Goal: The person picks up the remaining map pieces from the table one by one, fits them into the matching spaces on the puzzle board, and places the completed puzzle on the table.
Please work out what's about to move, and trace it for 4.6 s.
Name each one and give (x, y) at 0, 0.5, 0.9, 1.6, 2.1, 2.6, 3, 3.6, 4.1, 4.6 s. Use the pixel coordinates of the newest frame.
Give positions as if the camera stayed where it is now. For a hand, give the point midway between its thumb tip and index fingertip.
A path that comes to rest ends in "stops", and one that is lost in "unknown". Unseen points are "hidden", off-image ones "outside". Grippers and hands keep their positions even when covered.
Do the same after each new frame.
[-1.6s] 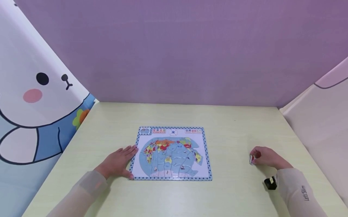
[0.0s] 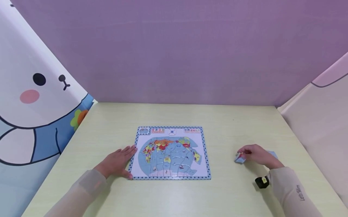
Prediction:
blue puzzle piece with red patch: (239, 159) (232, 159) (225, 160) (217, 158) (208, 161) (200, 164) (196, 166) stops
right hand: (239, 156) (232, 157) (225, 158) (217, 156) (207, 158) (200, 161) (196, 162) (194, 162) (192, 163) (192, 164)

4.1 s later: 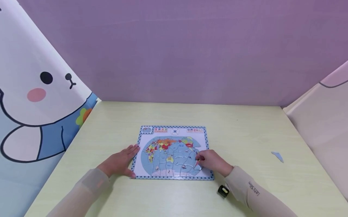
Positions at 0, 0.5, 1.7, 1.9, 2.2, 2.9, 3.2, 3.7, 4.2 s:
right hand: (195, 163) (194, 164) (194, 164) (193, 164) (194, 164) (201, 159) (206, 154) (211, 152) (217, 151)

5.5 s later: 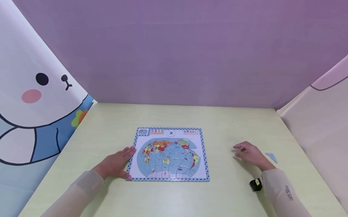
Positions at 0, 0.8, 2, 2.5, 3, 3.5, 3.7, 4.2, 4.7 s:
light blue triangular puzzle piece: (272, 157) hidden (273, 157) (272, 156) (272, 156) (270, 155) (270, 156) (267, 157) (260, 154)
right hand: (233, 152) (248, 156) (271, 158) (271, 157) (272, 157) (271, 157) (270, 158) (269, 156) (263, 153)

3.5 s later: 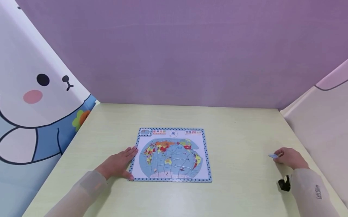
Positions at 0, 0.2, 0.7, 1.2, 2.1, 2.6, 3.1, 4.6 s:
light blue triangular puzzle piece: (273, 156) (273, 157) (269, 158) (263, 155) (245, 156) (233, 154) (223, 153) (201, 151)
right hand: (274, 158) (273, 159) (272, 157) (266, 154) (246, 154) (235, 153) (224, 151) (203, 149)

